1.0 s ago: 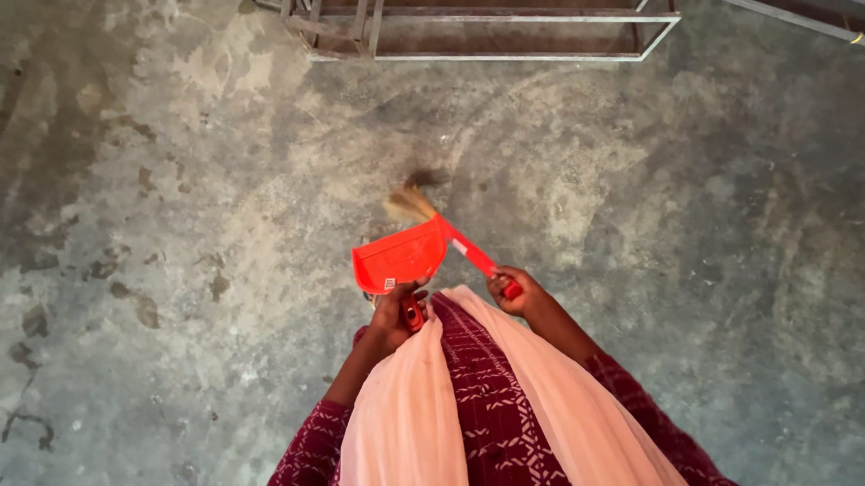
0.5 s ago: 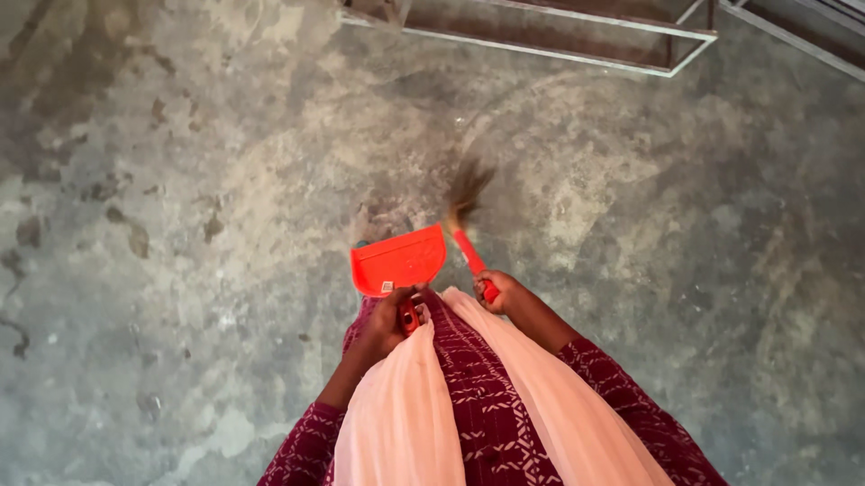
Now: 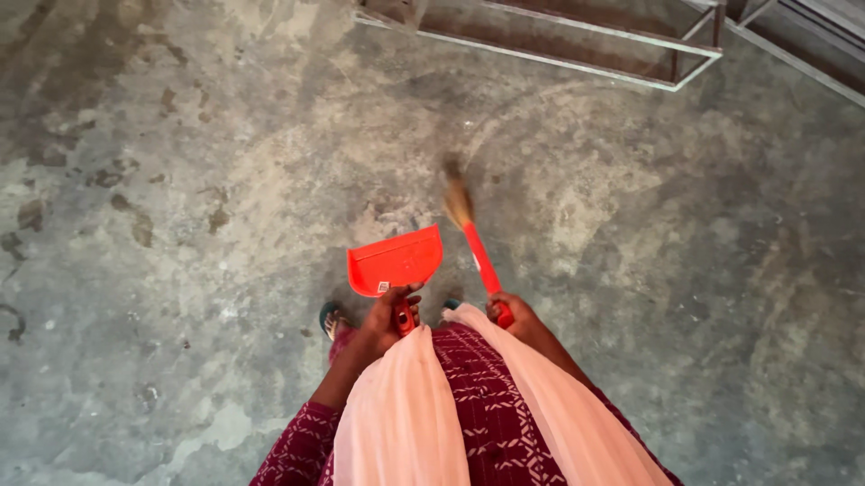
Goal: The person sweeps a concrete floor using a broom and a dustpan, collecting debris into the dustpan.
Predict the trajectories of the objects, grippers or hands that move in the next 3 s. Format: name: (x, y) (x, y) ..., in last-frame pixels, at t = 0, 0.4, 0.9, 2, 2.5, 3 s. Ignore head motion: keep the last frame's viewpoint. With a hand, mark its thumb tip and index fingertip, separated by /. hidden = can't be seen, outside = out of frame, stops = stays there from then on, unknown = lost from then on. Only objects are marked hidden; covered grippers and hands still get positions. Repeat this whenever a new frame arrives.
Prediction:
red plastic dustpan: (395, 265) (381, 261) (394, 260) (371, 256) stops
grass broom with red handle: (472, 238) (451, 255) (471, 239) (450, 215) (490, 211) (450, 213)
left hand: (404, 287)/(418, 287) (391, 283)/(407, 282) (403, 283)/(416, 285) (382, 280)/(395, 277) stops
right hand: (491, 290)/(493, 297) (467, 289)/(471, 292) (485, 289)/(487, 293) (459, 248)/(463, 249) (482, 255)/(486, 256) (479, 272)/(482, 267)

